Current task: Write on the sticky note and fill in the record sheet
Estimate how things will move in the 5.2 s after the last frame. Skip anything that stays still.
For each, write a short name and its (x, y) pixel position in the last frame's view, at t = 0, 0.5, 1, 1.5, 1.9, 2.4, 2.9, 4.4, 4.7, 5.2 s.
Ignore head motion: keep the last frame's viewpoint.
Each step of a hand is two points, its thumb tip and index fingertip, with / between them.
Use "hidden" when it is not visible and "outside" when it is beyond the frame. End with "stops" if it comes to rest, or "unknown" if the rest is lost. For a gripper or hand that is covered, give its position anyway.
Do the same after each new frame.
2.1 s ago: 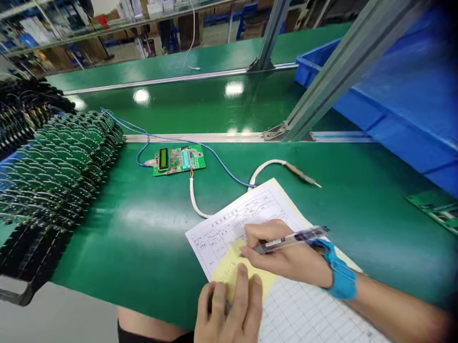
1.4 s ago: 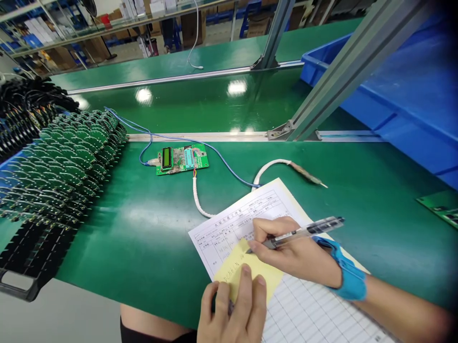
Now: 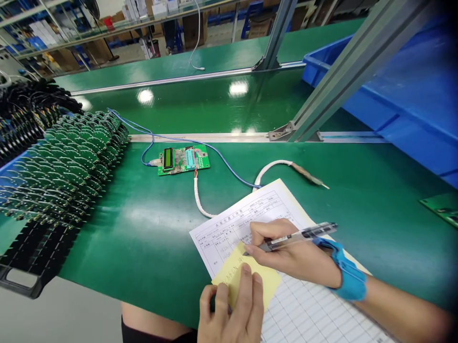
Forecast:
clear and black pen: (292, 239) (292, 240) (294, 237) (293, 237) (293, 238) (299, 236) (294, 233) (345, 274) (347, 256) (335, 256)
yellow sticky note: (246, 276) (246, 276) (246, 276) (246, 276) (246, 276) (246, 276) (246, 276) (251, 272) (263, 275) (267, 265)
left hand: (248, 301)/(254, 277) (252, 298)/(254, 276) (250, 298)/(254, 275) (245, 300)/(254, 274) (244, 299)/(254, 276) (244, 302)/(252, 275) (243, 298)/(253, 276) outside/(264, 302) outside/(267, 303) (282, 318)/(276, 298)
right hand: (246, 246)/(271, 252) (247, 245)/(271, 252) (248, 241)/(273, 249) (249, 241)/(272, 249) (248, 243)/(271, 250) (251, 236)/(274, 248) (252, 239)/(274, 247) (294, 289)/(306, 285) (298, 263)/(313, 273) (282, 257)/(286, 260)

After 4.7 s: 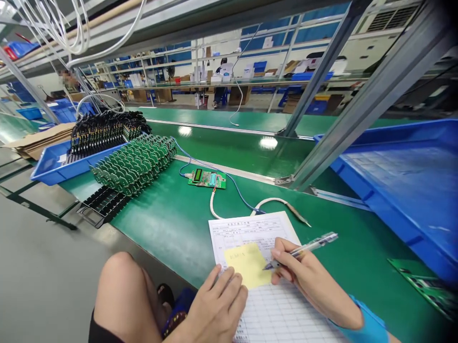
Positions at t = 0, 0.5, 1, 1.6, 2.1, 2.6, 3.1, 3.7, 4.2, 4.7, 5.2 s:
clear and black pen: (301, 251) (295, 252) (327, 250) (305, 275) (305, 276) (306, 274) (316, 260) (312, 268) (315, 267) (333, 278) (333, 280)
yellow sticky note: (248, 266) (253, 262) (261, 270) (257, 263) stops
left hand: outside/(246, 289) (254, 295)/(254, 287) (257, 304)/(254, 293) (250, 300)/(256, 289) (249, 303)/(255, 290) (249, 304)/(255, 290) (249, 297)/(259, 285) (261, 315)/(259, 284) (250, 298)/(257, 285) (271, 339)/(262, 286) (270, 339)/(261, 285)
right hand: (269, 245)/(282, 266) (261, 246)/(266, 255) (288, 246)/(292, 256) (266, 262)/(282, 278) (266, 264)/(281, 279) (269, 262)/(284, 276) (272, 254)/(289, 268) (270, 258)/(291, 272) (273, 256)/(294, 271) (287, 265)/(308, 285) (284, 268)/(309, 287)

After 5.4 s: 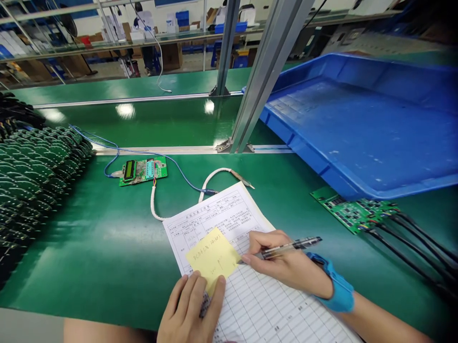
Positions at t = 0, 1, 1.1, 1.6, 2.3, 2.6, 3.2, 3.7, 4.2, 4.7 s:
clear and black pen: (281, 250) (285, 234) (283, 219) (263, 229) (259, 234) (262, 228) stops
right hand: (239, 253)/(263, 262) (246, 239)/(264, 251) (251, 216)/(257, 225) (228, 234)/(243, 243) (224, 237)/(242, 246) (227, 230)/(244, 240) (227, 236)/(245, 245) stops

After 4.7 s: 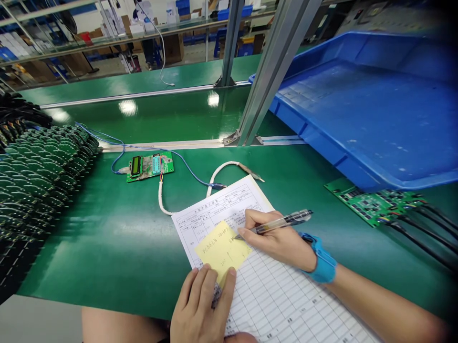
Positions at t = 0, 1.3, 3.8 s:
clear and black pen: (274, 225) (275, 223) (201, 247)
yellow sticky note: (223, 251) (223, 251) (1, 265)
left hand: outside/(234, 273) outside/(234, 272) outside
right hand: (239, 228)/(257, 236) (240, 227)/(259, 235) (144, 227)/(154, 203)

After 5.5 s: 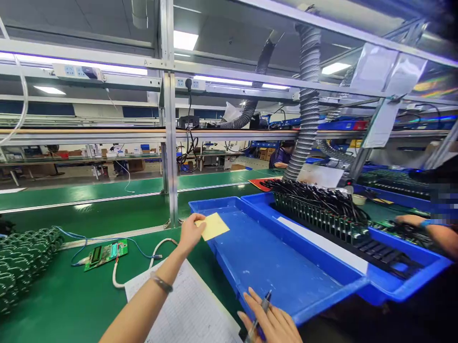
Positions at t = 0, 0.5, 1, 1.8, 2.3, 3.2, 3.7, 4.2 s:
clear and black pen: (258, 317) (232, 325) (207, 333) (192, 287) (185, 264) (178, 322) outside (176, 335)
yellow sticky note: (213, 226) (241, 248) (241, 248) (241, 248) (241, 248) hidden hidden hidden
white record sheet pad: (186, 307) (191, 335) (197, 331) (190, 317) (192, 313) (193, 317) (189, 319) (186, 323)
left hand: (204, 224)/(206, 219) (177, 283)/(179, 261) outside outside outside (130, 317)/(123, 294) outside/(136, 339) outside

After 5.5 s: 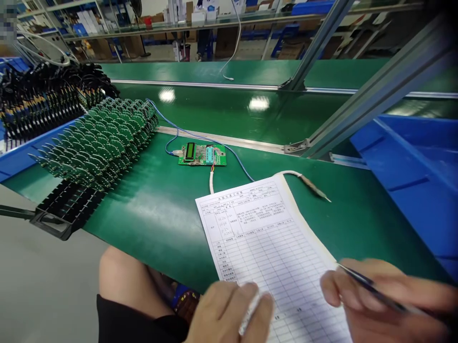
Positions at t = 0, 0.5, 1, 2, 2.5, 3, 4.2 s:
clear and black pen: hidden hidden outside (311, 252) (300, 249) (302, 249) (303, 253)

